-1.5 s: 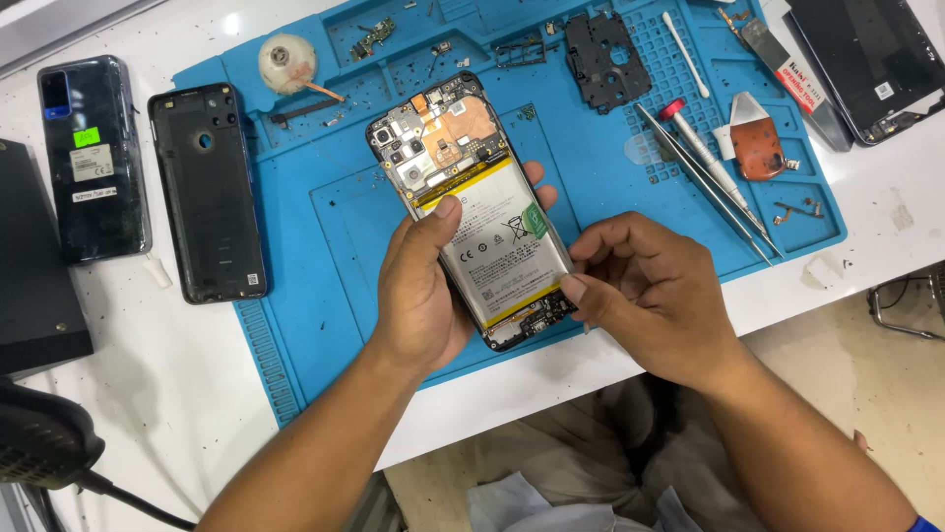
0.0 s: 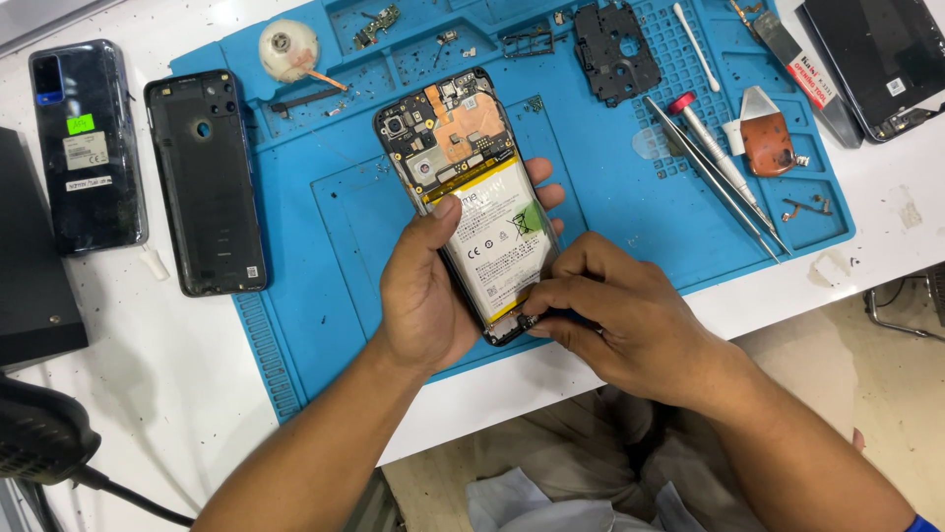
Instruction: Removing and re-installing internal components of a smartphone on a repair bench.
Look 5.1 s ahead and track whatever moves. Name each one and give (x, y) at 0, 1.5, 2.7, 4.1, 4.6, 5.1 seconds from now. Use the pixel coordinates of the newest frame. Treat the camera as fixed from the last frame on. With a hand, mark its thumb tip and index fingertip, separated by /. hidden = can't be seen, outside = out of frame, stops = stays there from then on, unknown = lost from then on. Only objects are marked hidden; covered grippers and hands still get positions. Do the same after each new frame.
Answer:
opened smartphone with exposed battery: (470, 207) (477, 212) (483, 213) (440, 267) (454, 293) (448, 280)
small charging port circuit board: (529, 318) hidden hidden (531, 284) (535, 280) (538, 276)
left hand: (452, 203)/(510, 151) (460, 198)/(524, 168) (469, 197)/(531, 171) (457, 335)/(474, 208) (485, 357)/(474, 220) (459, 338)/(455, 211)
right hand: (536, 323)/(527, 302) (537, 318)/(517, 309) (542, 319)/(507, 322) (536, 314)/(537, 233) (538, 300)/(535, 227) (551, 303)/(534, 229)

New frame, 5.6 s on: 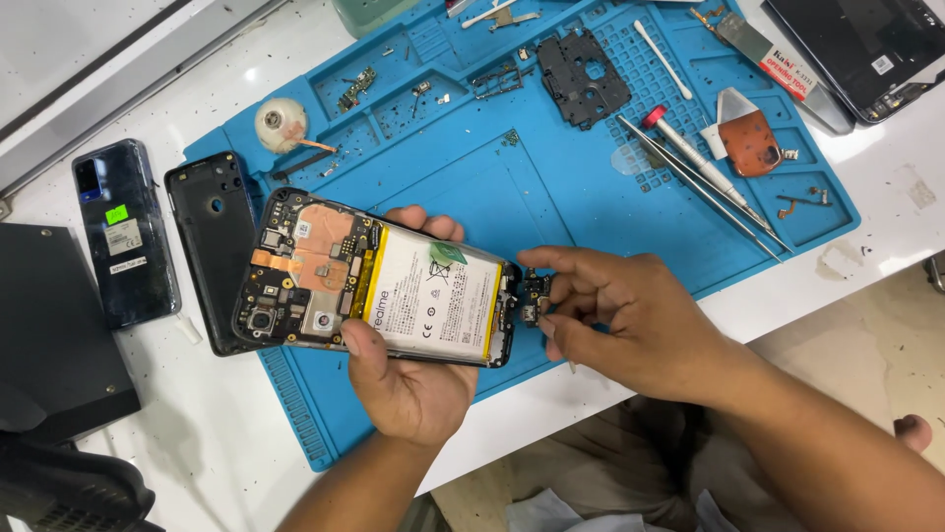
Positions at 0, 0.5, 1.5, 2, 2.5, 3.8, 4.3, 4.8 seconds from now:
opened smartphone with exposed battery: (376, 281) (387, 269) (399, 270) (408, 269) stops
small charging port circuit board: (536, 297) (541, 295) (545, 296) (619, 292) (622, 292) (613, 299) (615, 298) (621, 288)
left hand: (350, 328)/(391, 225) (344, 301)/(395, 215) (365, 297)/(413, 215) (365, 292)/(425, 214) (363, 292)/(417, 213) stops
right hand: (553, 324)/(516, 263) (551, 326)/(524, 263) (552, 322)/(528, 262) (613, 325)/(639, 237) (616, 324)/(647, 234) (611, 328)/(635, 247) (612, 327)/(633, 249) (616, 314)/(636, 249)

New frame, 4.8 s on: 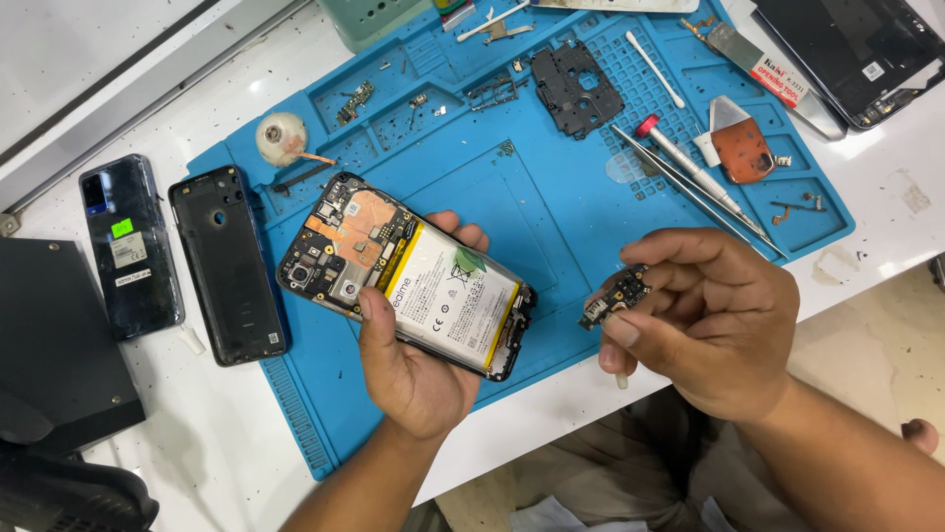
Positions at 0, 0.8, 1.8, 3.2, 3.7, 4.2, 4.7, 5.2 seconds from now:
opened smartphone with exposed battery: (406, 278) (415, 280) (394, 283) (378, 288) (386, 286) (385, 287) (355, 315) (388, 318)
small charging port circuit board: (616, 296) (588, 296) (557, 325) (514, 325) (507, 326) (506, 326) (487, 328) (503, 328)
left hand: (365, 298)/(413, 223) (366, 290)/(444, 226) (335, 276)/(414, 223) (323, 300)/(398, 231) (326, 290)/(395, 223) (324, 295)/(395, 226) (312, 351)/(355, 260) (340, 335)/(376, 268)
right hand: (611, 322)/(629, 257) (586, 313)/(589, 273) (572, 312)/(559, 281) (530, 319)/(529, 294) (526, 320)/(522, 300) (526, 319)/(524, 299) (502, 350)/(485, 293) (519, 350)/(492, 310)

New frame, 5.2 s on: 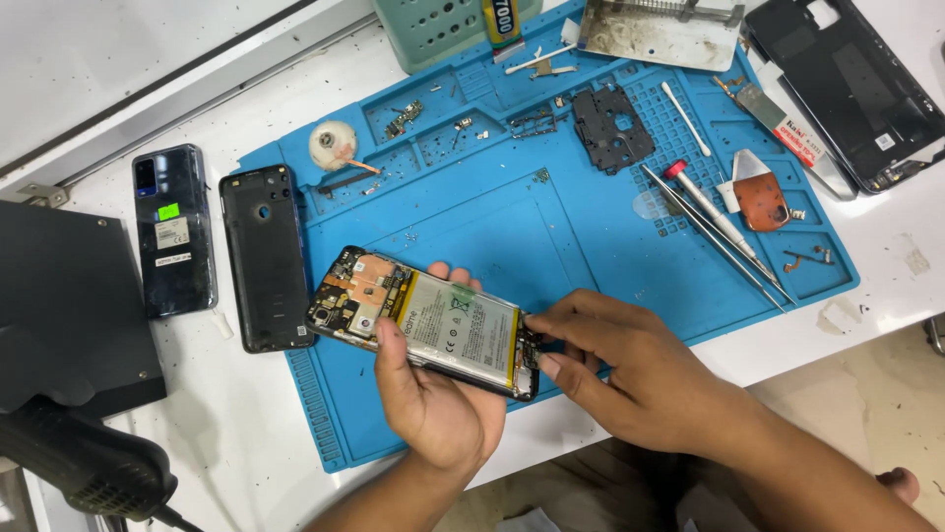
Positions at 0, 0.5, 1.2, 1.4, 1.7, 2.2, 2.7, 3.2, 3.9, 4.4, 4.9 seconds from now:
opened smartphone with exposed battery: (424, 322) (411, 289) (422, 277) (427, 276) (426, 276) (422, 278) (420, 277) (434, 282) stops
small charging port circuit board: (532, 343) (523, 330) (520, 327) (519, 325) (521, 326) (516, 327) (514, 322) (531, 342) (533, 351) stops
left hand: (380, 334)/(415, 275) (364, 300)/(432, 237) (367, 266)/(444, 223) (363, 265)/(444, 223) (362, 264)/(445, 223) (361, 267)/(443, 224) (363, 267)/(428, 223) (371, 275)/(451, 233) (375, 275)/(458, 239) (369, 271)/(449, 236) (374, 275)/(456, 239)
right hand: (547, 365)/(522, 325) (527, 362)/(525, 301) (519, 358)/(529, 296) (519, 364)/(559, 306) (515, 365)/(548, 317) (515, 361)/(538, 307) (528, 329)/(536, 310) (537, 348)/(531, 310) (542, 345)/(528, 319) (547, 345)/(526, 310) (551, 341)/(533, 321)

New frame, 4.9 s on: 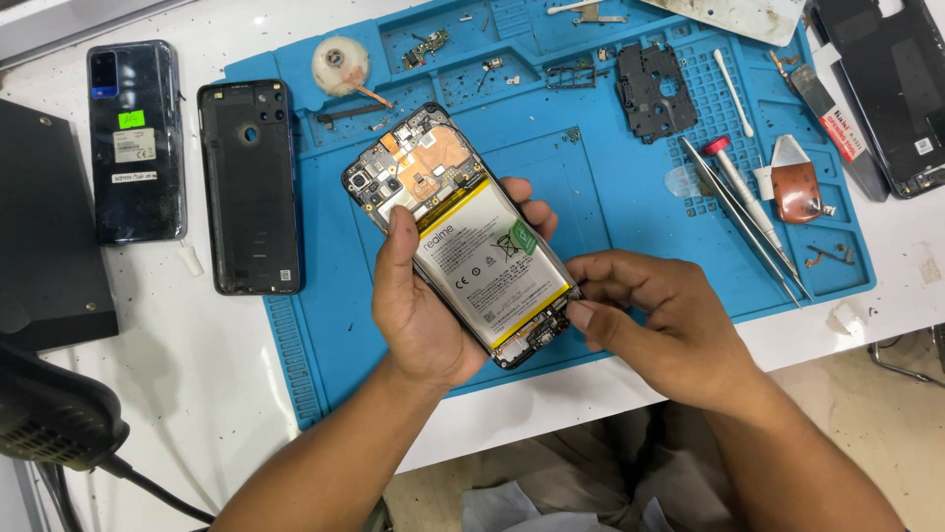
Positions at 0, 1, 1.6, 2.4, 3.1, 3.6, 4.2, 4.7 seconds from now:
left hand: (396, 213)/(494, 182) (406, 219)/(501, 189) (400, 217)/(498, 187) (405, 219)/(504, 188) (406, 220)/(503, 189) (408, 219)/(504, 192) (416, 219)/(510, 195) (413, 218)/(511, 195)
right hand: (573, 311)/(552, 288) (570, 308)/(553, 292) (574, 314)/(557, 289) (571, 315)/(554, 295) (571, 313)/(558, 298) (566, 316)/(555, 312) stops

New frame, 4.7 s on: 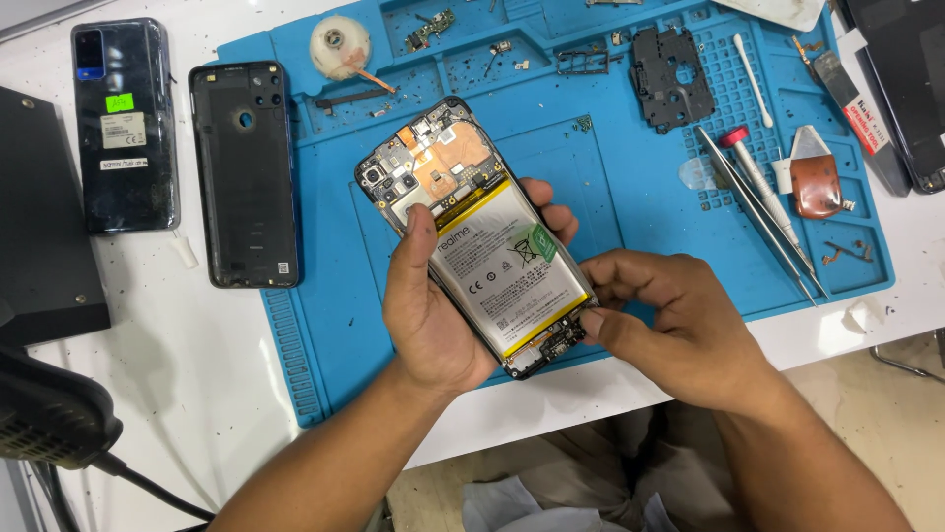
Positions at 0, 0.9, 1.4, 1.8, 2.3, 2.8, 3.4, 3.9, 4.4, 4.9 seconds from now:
left hand: (419, 211)/(523, 188) (419, 210)/(526, 190) (421, 212)/(522, 186) (421, 212)/(528, 191) (420, 210)/(520, 186) (419, 209)/(526, 191) (418, 208)/(523, 190) (418, 209)/(521, 188) (418, 213)/(513, 185) (407, 215)/(490, 172)
right hand: (582, 318)/(566, 309) (586, 316)/(565, 309) (585, 318)/(567, 308) (587, 318)/(568, 311) (582, 320)/(569, 310) (581, 320)/(563, 308) (574, 333)/(549, 288) (568, 323)/(546, 283) (568, 317)/(544, 282) (566, 337)/(540, 266)

